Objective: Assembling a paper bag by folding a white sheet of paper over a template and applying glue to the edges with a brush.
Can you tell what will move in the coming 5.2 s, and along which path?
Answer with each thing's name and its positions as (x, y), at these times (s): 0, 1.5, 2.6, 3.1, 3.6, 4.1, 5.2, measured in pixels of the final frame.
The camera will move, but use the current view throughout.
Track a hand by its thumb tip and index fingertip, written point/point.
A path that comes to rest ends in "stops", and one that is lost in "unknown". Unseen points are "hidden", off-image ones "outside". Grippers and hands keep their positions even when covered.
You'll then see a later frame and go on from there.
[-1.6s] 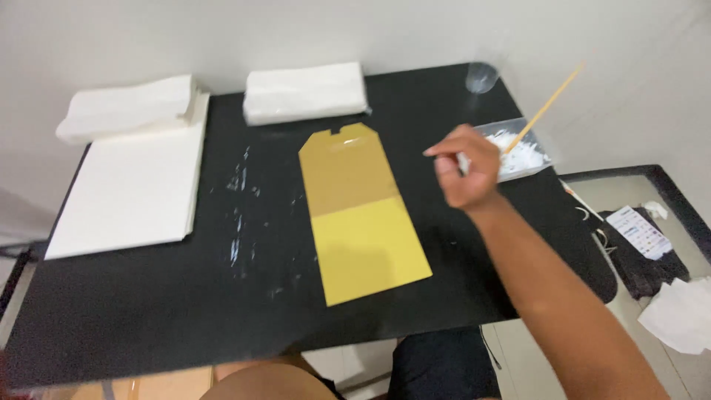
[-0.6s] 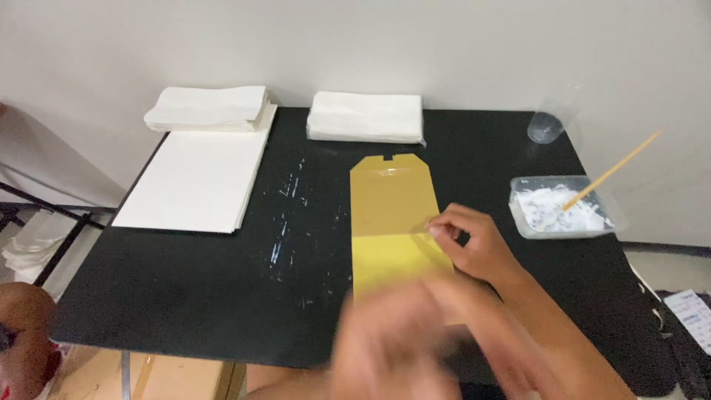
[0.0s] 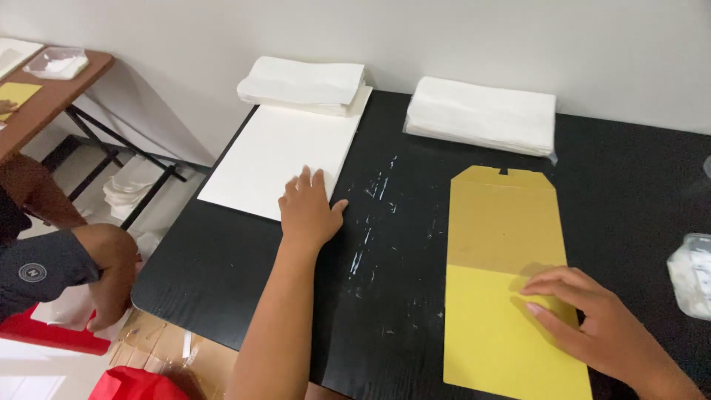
left hand: (343, 200)/(318, 171) outside unknown
right hand: (532, 312)/(523, 297) (522, 317)/(514, 299) (549, 297)/(540, 291) (548, 303)/(544, 297) (526, 288)/(523, 281) (529, 297)/(523, 282) (534, 309)/(526, 295)

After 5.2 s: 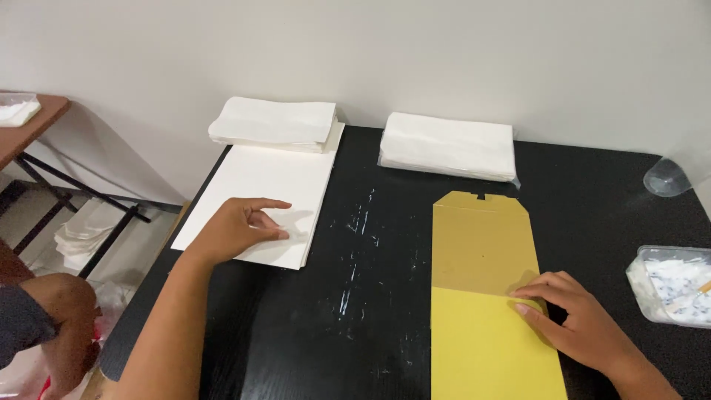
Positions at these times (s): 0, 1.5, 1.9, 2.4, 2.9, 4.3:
white paper sheet: (273, 187) (268, 193) (267, 190) (268, 188) (272, 185) (242, 193)
left hand: (287, 236)/(292, 211) (297, 230)/(292, 224) (287, 237)/(297, 220) (276, 234)/(284, 215) (228, 215)/(253, 195) (181, 194)/(182, 190)
right hand: (520, 310)/(511, 298) (325, 180)/(317, 159) (303, 149)/(292, 153) (318, 124)/(295, 127) (324, 118)/(279, 111) (381, 193)/(370, 170)

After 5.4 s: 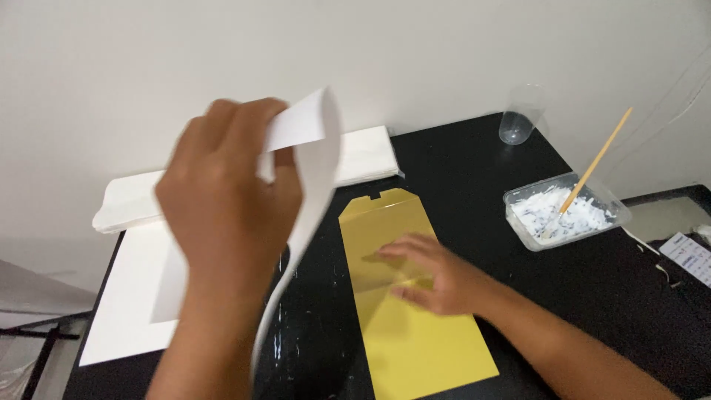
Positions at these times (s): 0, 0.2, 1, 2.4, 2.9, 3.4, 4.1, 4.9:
white paper sheet: (291, 239) (355, 238) (382, 192) (313, 255) (292, 249) (269, 229) (352, 257) (381, 284)
yellow cardboard template: (405, 283) (405, 283) (405, 283) (405, 283) (405, 283) (416, 285) (462, 319) (423, 338)
left hand: (260, 151)/(279, 120) (305, 144)/(336, 113) (267, 173)/(272, 177) (217, 239)/(219, 246) (194, 240)/(195, 245) (173, 244)/(178, 247) (250, 239)/(256, 238) (309, 243)/(279, 220)
right hand: (395, 297)/(380, 257) (386, 369)/(374, 260) (489, 183)/(498, 180) (417, 237)/(409, 215) (408, 220)/(414, 189) (428, 190)/(427, 182) (498, 182)/(501, 177) (421, 224)/(418, 217)

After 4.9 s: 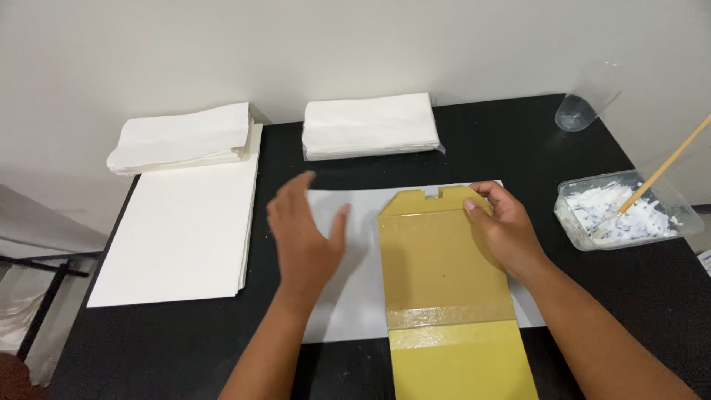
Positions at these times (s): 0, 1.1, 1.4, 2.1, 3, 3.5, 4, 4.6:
white paper sheet: (413, 261) (410, 232) stops
yellow cardboard template: (453, 323) (426, 313) (424, 305) (421, 295) (425, 299) stops
left hand: (345, 207)/(317, 177) (374, 217)/(362, 195) (375, 211)/(368, 191) (377, 220)/(366, 191) (374, 230)/(369, 201) (376, 226)/(370, 198) (374, 229)/(369, 201) (389, 238)/(384, 218)

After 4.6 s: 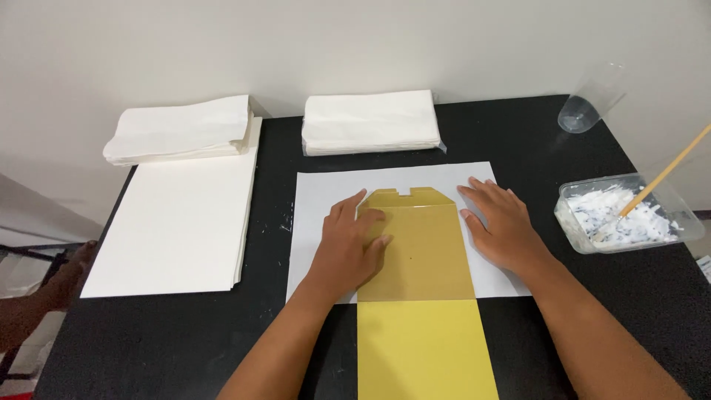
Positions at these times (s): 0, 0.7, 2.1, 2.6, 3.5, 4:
white paper sheet: (404, 231) (404, 231) (400, 231) (389, 232) stops
left hand: (386, 236)/(381, 215) (389, 240)/(379, 210) (395, 248)/(393, 211) (394, 248)/(391, 208) (392, 245)/(406, 220) (416, 249)/(419, 213)
right hand: (467, 211)/(461, 192) (465, 210)/(460, 191) (473, 208)/(489, 163) (411, 222)/(409, 185) (439, 302)/(455, 248) (436, 300)/(448, 251)

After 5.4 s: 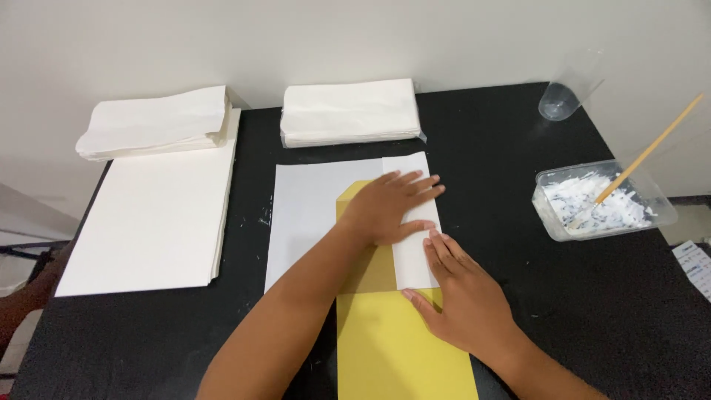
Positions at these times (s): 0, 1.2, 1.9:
left hand: (433, 224)/(443, 188) (413, 188)/(422, 166) (419, 256)/(428, 221)
right hand: (407, 295)/(427, 242) (407, 298)/(429, 248) (409, 300)/(415, 255)

